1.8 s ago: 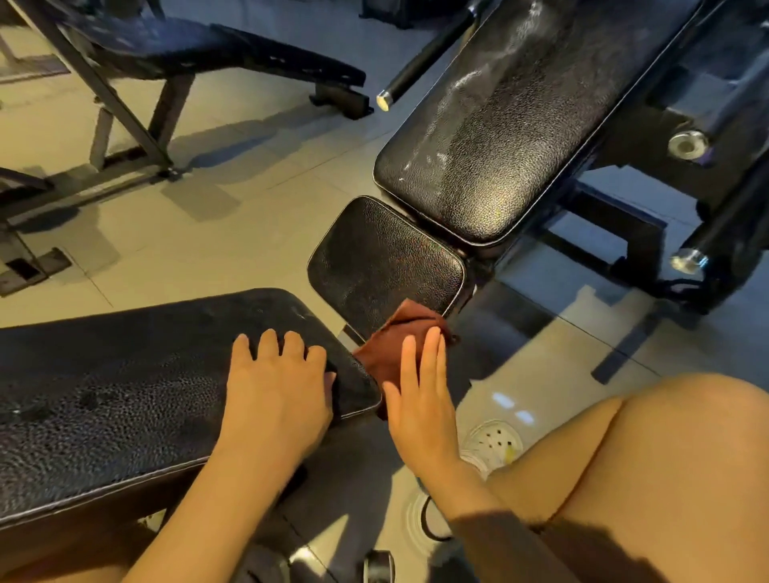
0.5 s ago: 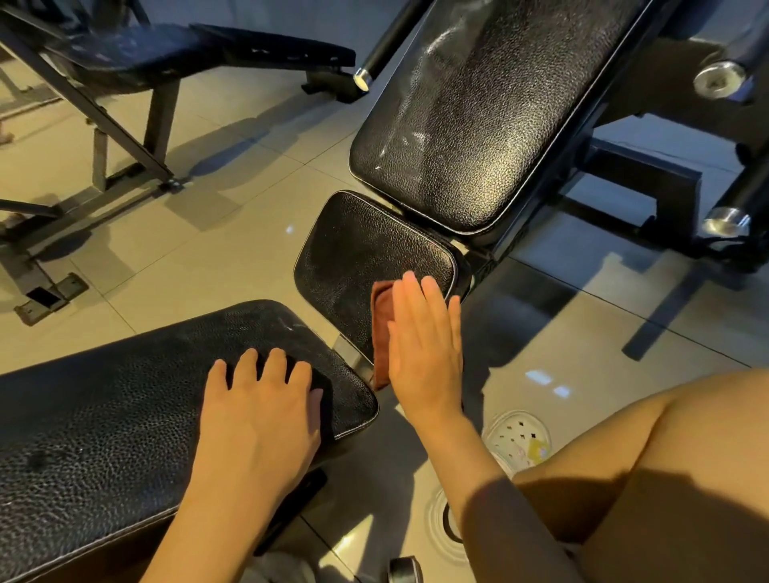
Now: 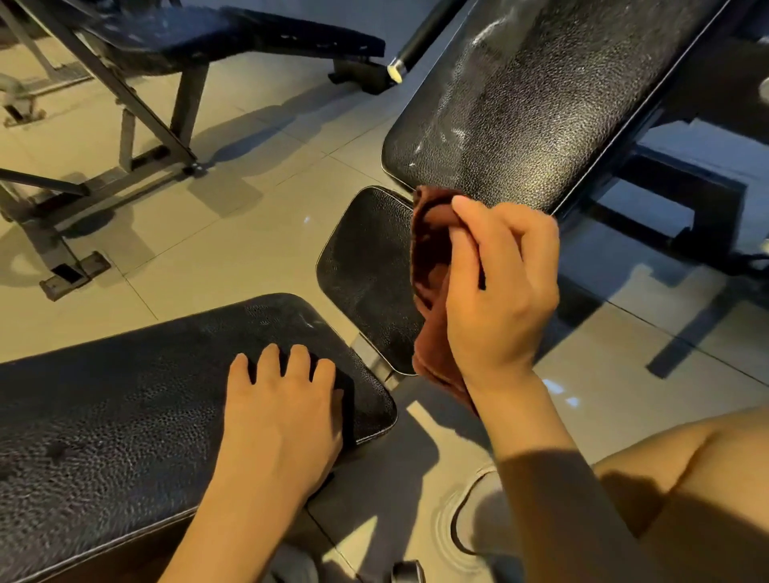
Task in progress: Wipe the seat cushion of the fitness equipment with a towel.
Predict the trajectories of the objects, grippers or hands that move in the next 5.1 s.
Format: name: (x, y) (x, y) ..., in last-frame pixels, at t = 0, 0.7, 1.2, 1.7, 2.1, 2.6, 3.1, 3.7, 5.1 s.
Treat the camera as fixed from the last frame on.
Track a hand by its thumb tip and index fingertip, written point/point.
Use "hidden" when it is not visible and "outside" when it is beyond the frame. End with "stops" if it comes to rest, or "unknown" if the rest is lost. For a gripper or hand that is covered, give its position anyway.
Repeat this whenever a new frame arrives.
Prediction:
reddish-brown towel: (434, 288) (433, 281) (464, 289) (469, 296) (475, 335) (475, 313) (412, 324) (402, 275) (381, 299)
left hand: (328, 409)/(306, 398) (333, 399)/(303, 396) (333, 395)/(302, 391) (333, 394)/(302, 389) (332, 393)/(301, 389) (337, 415)/(315, 400) (273, 428)/(243, 425) (267, 455)/(250, 429) (286, 425)/(264, 407)
right hand: (474, 223)/(475, 197) (436, 277)/(474, 238) (453, 280)/(500, 257) (447, 304)/(495, 271) (413, 333)/(459, 297) (391, 308)/(424, 244) (394, 366)/(395, 304) (317, 272)/(313, 230) (364, 288)/(387, 225)

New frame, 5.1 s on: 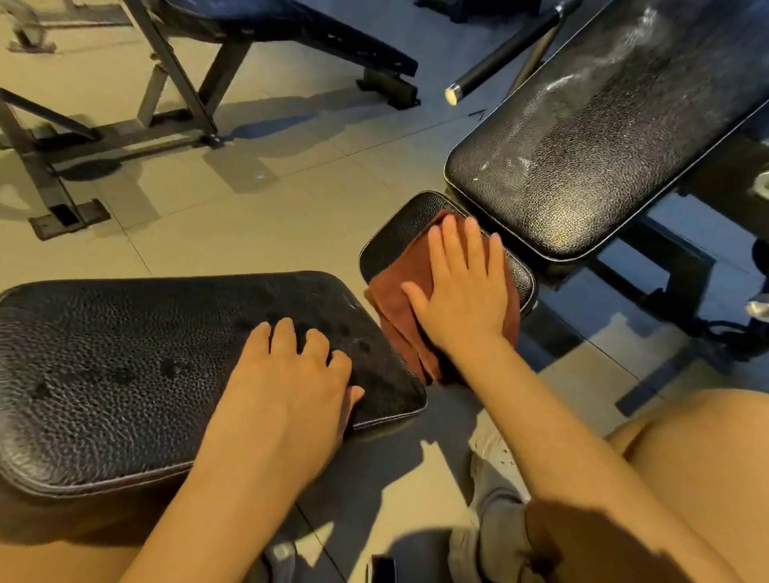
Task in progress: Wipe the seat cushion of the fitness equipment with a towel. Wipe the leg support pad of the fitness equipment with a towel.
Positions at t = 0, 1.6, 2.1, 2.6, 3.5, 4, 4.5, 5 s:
reddish-brown towel: (423, 295) hidden outside (357, 112) (62, 83) (43, 149) (134, 99) (225, 50)
left hand: (345, 388)/(315, 371) (369, 398)/(349, 359) (394, 539)/(401, 452) outside outside (97, 67)/(83, 54) (164, 37)/(166, 20) outside

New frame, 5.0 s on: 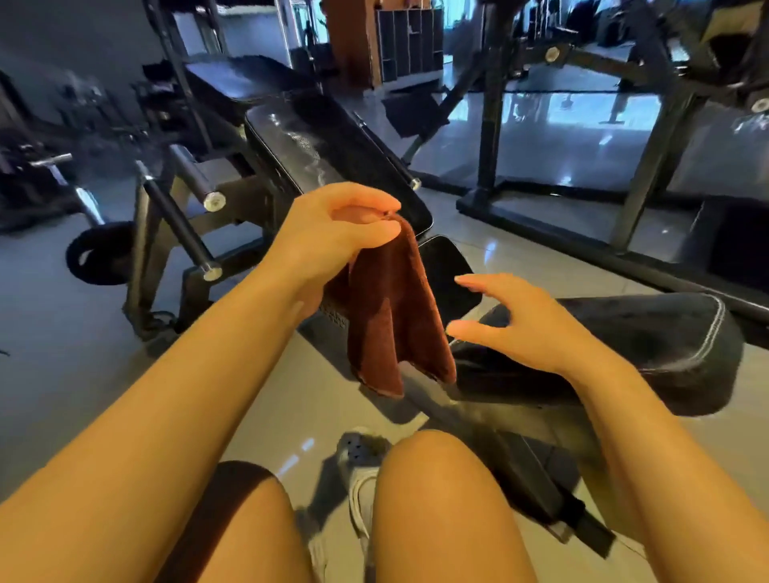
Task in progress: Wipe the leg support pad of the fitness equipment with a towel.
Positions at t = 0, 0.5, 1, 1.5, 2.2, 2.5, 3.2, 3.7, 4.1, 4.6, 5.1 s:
reddish-brown towel: (390, 307) (359, 331) (343, 293) (344, 284) (325, 232) (347, 236) (308, 181) (318, 210) (305, 165) (321, 186) (291, 161)
left hand: (397, 226)/(400, 204) (325, 285)/(328, 267) (315, 246)/(313, 233) (310, 258)/(308, 234) (275, 252)/(276, 231) (284, 230)/(282, 218) (231, 209)/(221, 176) (212, 207)/(202, 184) (217, 205)/(200, 175) (223, 210)/(218, 196) (217, 209)/(214, 197)
right hand: (451, 324)/(453, 282) (416, 318)/(422, 318) (404, 279)/(412, 285) (408, 271)/(413, 269) (337, 198)/(364, 184) (347, 193)/(367, 174) (284, 127)/(294, 106) (304, 183)/(297, 161) (269, 123)/(270, 102) (298, 157)/(298, 136) (260, 132)/(255, 110)

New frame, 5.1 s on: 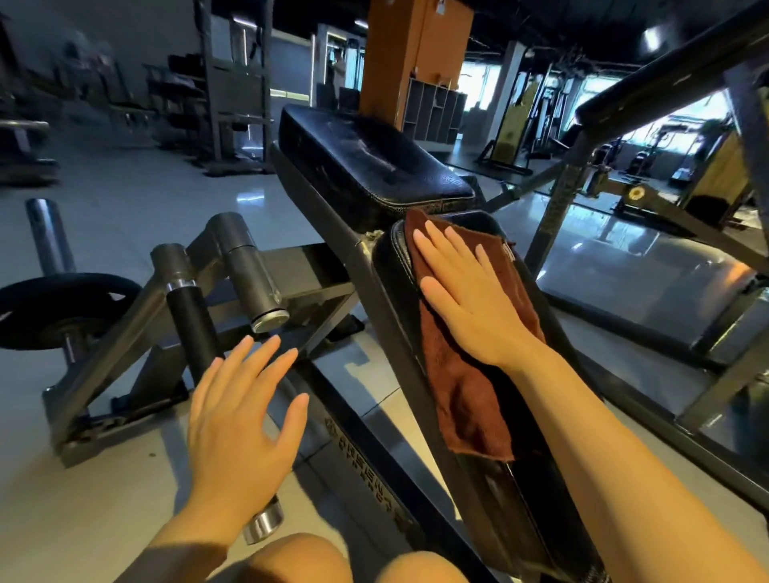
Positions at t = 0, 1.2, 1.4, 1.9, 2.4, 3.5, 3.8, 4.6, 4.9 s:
reddish-brown towel: (463, 337) (481, 363) (474, 346) (534, 398) (459, 317) (483, 356) (565, 468) (533, 440) (567, 510)
left hand: (305, 391)/(295, 348) (300, 394)/(290, 349) (304, 395)/(295, 354) (302, 395)/(295, 362) (305, 394)/(297, 361) (304, 398)/(296, 373) (322, 420)/(318, 388) stops
right hand: (423, 273)/(415, 228) (444, 324)/(447, 271) (433, 305)/(424, 257) (495, 350)/(483, 307) (417, 254)/(409, 214) (452, 288)/(448, 250) (561, 391)/(568, 360) (522, 372)/(533, 337) (572, 449)/(590, 420)

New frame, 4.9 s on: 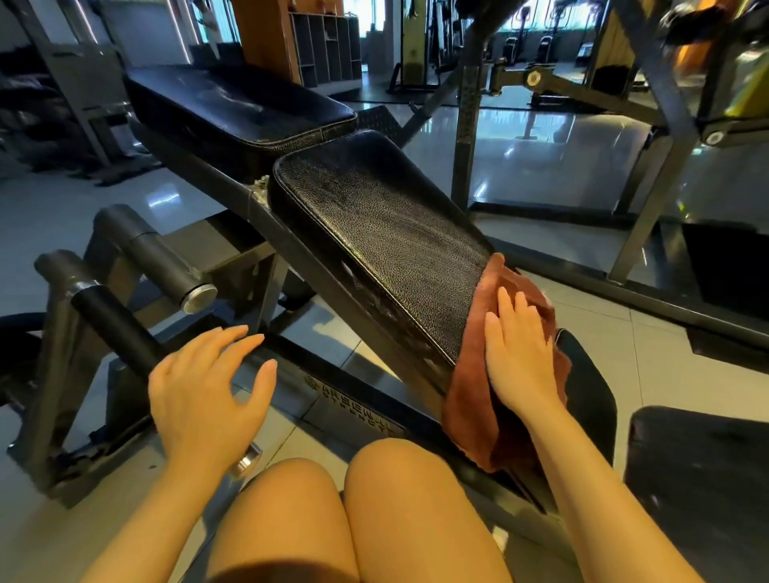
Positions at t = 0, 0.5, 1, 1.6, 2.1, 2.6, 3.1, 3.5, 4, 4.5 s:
reddish-brown towel: (499, 363) (361, 231) (463, 301) (356, 247) (368, 268) (356, 255) (373, 260) (366, 257) (372, 247) (383, 261)
left hand: (268, 358)/(255, 338) (267, 360)/(254, 339) (266, 382)/(266, 357) (257, 380)/(263, 354) (257, 378)/(260, 353) (238, 336)/(240, 309) (277, 184)/(269, 182) (252, 139)/(253, 134) (276, 121)/(270, 96) (298, 83)/(297, 58)
right hand: (491, 315)/(505, 288) (304, 168)/(308, 136) (442, 244)/(455, 222) (296, 224)/(301, 161) (332, 240)/(331, 195) (373, 148)/(354, 123) (335, 157)/(327, 152) (334, 172)/(337, 167) (396, 144)/(383, 144) (362, 201)/(368, 198)

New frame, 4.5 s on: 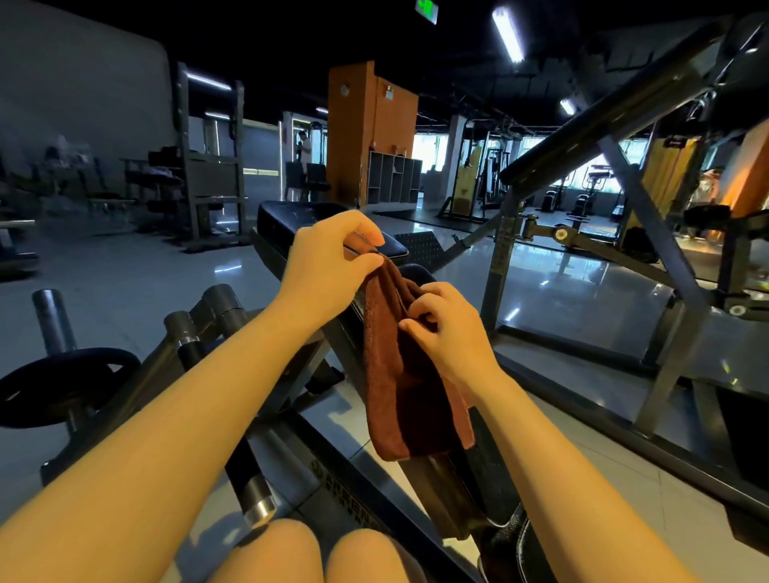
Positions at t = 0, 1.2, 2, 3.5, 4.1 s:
reddish-brown towel: (408, 367) (421, 420) (373, 353) (395, 404) (402, 414)
left hand: (378, 252)/(381, 242) (375, 339)/(374, 326) (278, 373)/(278, 367) (283, 383)/(285, 378) (266, 396)/(271, 392)
right hand: (401, 320)/(406, 319) (409, 363)/(414, 339) (346, 309)/(380, 278) (378, 376)/(411, 337) (381, 394)/(425, 355)

